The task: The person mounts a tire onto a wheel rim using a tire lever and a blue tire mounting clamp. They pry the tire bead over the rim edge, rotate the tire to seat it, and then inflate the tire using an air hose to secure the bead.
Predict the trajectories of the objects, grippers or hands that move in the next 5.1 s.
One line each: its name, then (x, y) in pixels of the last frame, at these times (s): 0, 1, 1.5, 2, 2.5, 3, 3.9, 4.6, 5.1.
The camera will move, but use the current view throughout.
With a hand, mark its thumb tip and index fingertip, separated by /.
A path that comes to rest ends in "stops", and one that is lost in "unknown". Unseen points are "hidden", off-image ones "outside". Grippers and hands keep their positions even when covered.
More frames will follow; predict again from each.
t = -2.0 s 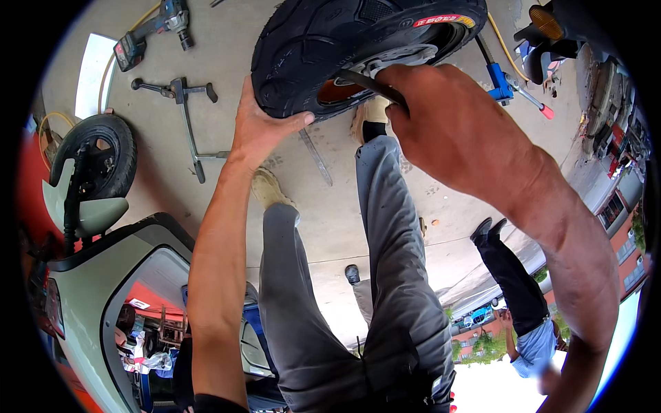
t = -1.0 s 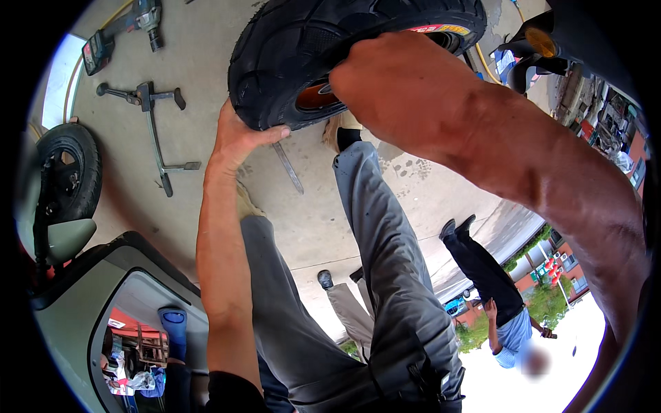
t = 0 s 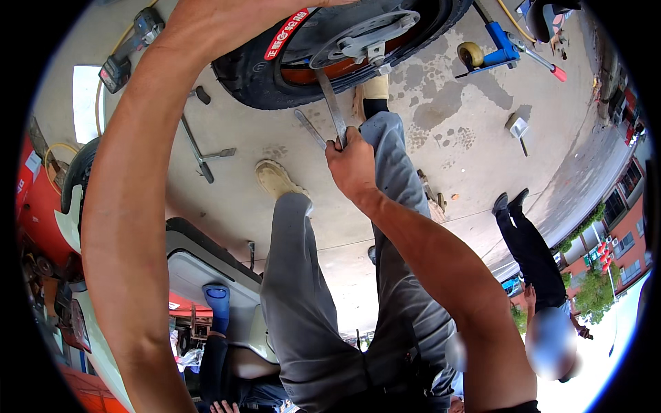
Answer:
black scooter tire on hub wheel: (346, 43) (346, 28) (352, 31) outside (371, 3) outside outside outside outside
flat steel tire lever: (333, 108) (326, 101) (331, 93) (401, 48) (387, 17) (431, 16) (489, 88) stops
ratchet wrench with red grip: (541, 60) (541, 60) (541, 60) (541, 60) (541, 60) (541, 60) (496, 13) (505, 14) (484, 4)
left hand: (413, 20)/outside (380, 21)/outside (337, 12)/outside (256, 67)/(194, 30) outside outside (323, 5)/outside (304, 14)/outside (315, 13)/outside
right hand: (330, 142)/(340, 146) (334, 129)/(340, 132) (326, 119)/(335, 119) (398, 60)/(406, 56) (409, 18)/(411, 6) (439, 18)/(433, 13) outside outside outside

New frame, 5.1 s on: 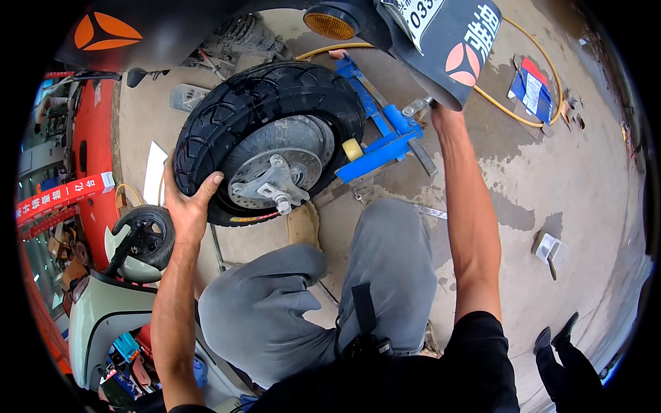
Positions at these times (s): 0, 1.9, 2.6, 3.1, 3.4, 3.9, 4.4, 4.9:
black scooter tire on hub wheel: (268, 145) (263, 144) (267, 140) (262, 141) (268, 139) (264, 138) (261, 145) (241, 153)
ratchet wrench with red grip: (421, 104) (416, 97) (405, 89) (388, 82) (396, 79) (388, 76) (392, 71) (392, 71)
left hand: (220, 173)/(181, 148) (219, 181)/(173, 156) (219, 181)/(172, 154) (214, 177)/(169, 149) (219, 182)/(173, 153) (218, 174)/(175, 146) (225, 176)/(183, 149) (224, 190)/(187, 172)
right hand: (441, 69)/(437, 77) (451, 80)/(447, 77) (458, 67)/(459, 68) (439, 57)/(444, 57) (461, 53)/(452, 47) (420, 36)/(416, 31) (436, 173)/(436, 167) (231, 76)/(236, 56)

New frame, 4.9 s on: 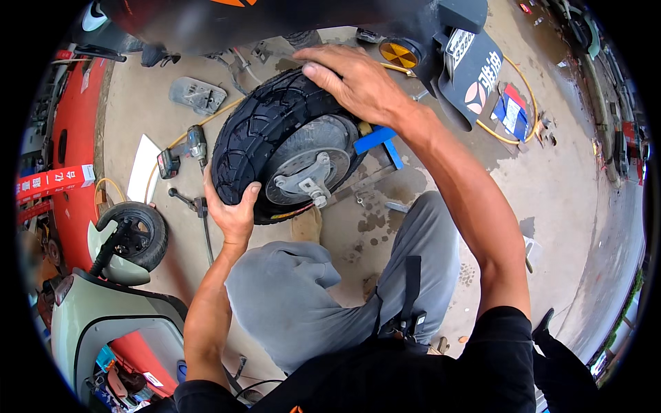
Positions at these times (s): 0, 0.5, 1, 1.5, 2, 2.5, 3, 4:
black scooter tire on hub wheel: (289, 147) (294, 152) (293, 140) (286, 143) (273, 142) (276, 137) (297, 136) (253, 148)
left hand: (258, 182)/(213, 162) (281, 215)/(257, 202) (219, 174)/(185, 139) (271, 125)/(243, 96) (260, 140)/(239, 113) (247, 192)/(229, 170) (263, 201)/(245, 184) (250, 168)/(224, 143)
right hand: (308, 74)/(304, 57) (218, 132)/(240, 127) (205, 138)/(200, 133) (287, 116)/(257, 72) (276, 128)/(248, 92) (246, 182)/(233, 168) (243, 194)/(221, 189) (268, 141)/(238, 101)

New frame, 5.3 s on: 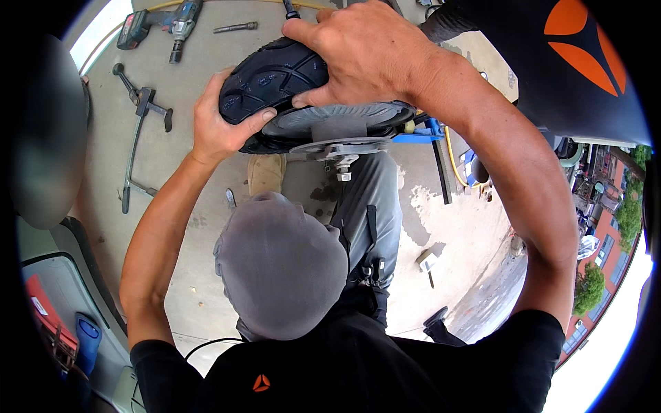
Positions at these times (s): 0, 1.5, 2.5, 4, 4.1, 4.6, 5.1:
black scooter tire on hub wheel: (315, 103) (313, 91) (346, 106) (342, 103) (339, 107) (320, 110) (311, 95)
flat steel tire lever: (364, 198) (364, 198) (364, 198) (367, 201) (361, 201) (302, 195) (286, 115)
left hand: (268, 113)/(244, 73) (285, 121)/(281, 72) (333, 78)/outside (390, 72)/outside (402, 79)/(388, 4) (311, 93)/(302, 22) (268, 123)/(276, 70)
right hand: (306, 91)/(310, 40) (404, 12)/(400, 2) (397, 195)/(396, 186) (370, 222)/(375, 216) (371, 225)/(375, 218) (355, 225)/(351, 210) (339, 123)/(338, 125)

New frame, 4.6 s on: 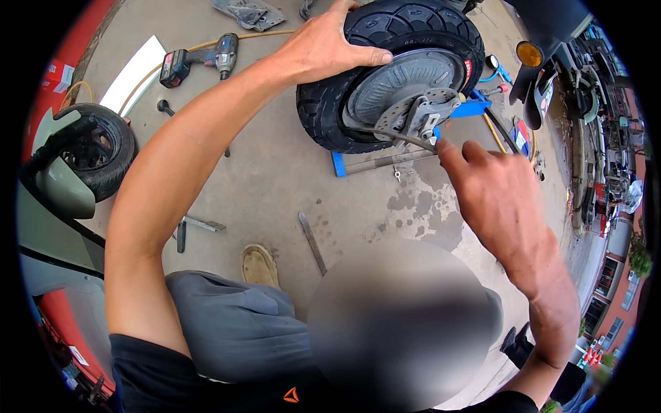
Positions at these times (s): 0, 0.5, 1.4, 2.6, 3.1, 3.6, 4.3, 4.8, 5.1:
black scooter tire on hub wheel: (390, 77) (378, 68) (367, 56) (377, 73) (373, 88) (377, 86) (382, 85) (385, 80) (377, 77)
flat steel tire lever: (403, 136) (367, 82) (404, 133) (391, 179) (373, 182) (347, 182) (340, 174) (396, 156) (360, 128)
left hand: (382, 57)/(353, 12) (346, 97)/(338, 62) (354, 111)/(330, 56) (345, 102)/(330, 64) (342, 99)/(330, 65) (347, 96)/(334, 65) (349, 86)/(335, 59) stops
right hand: (458, 170)/(450, 154) (412, 80)/(411, 85) (406, 139)/(424, 140) (394, 212)/(405, 224) (373, 220)/(379, 231) (320, 213)/(326, 226) (323, 206)/(324, 214) (436, 206)/(424, 174) (408, 155)/(407, 148)

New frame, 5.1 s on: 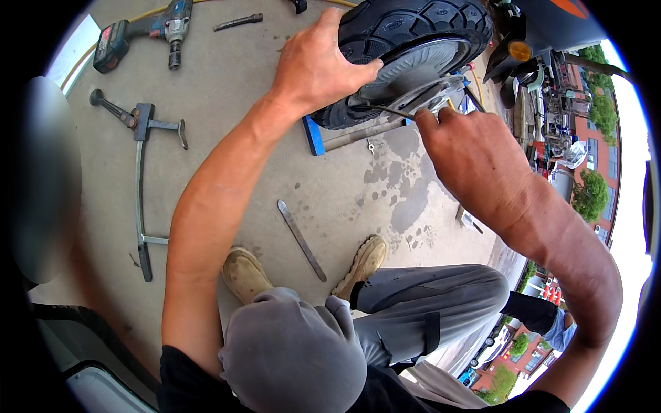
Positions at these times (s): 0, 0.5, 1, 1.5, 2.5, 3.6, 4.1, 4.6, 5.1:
black scooter tire on hub wheel: (405, 57) (410, 42) (407, 42) (406, 56) (407, 75) (412, 65) (402, 54) (410, 48) (412, 66)
flat steel tire lever: (395, 112) (387, 72) (376, 97) (395, 149) (359, 156) (405, 138) (391, 118) (404, 156) (352, 213)
left hand: (374, 64)/(351, 23) (377, 67)/(356, 26) (379, 67)/(360, 24) (382, 68)/(362, 19) (381, 66)/(363, 29) (382, 59)/(360, 13) (379, 60)/(357, 16) (381, 69)/(361, 21) (357, 72)/(339, 14)
right hand: (446, 144)/(443, 137) (429, 74)/(418, 76) (418, 121)/(415, 116) (393, 189)/(414, 199) (344, 189)/(354, 206) (421, 161)/(423, 169) (434, 158)/(443, 157) (467, 198)/(488, 199) (377, 182)/(375, 161)

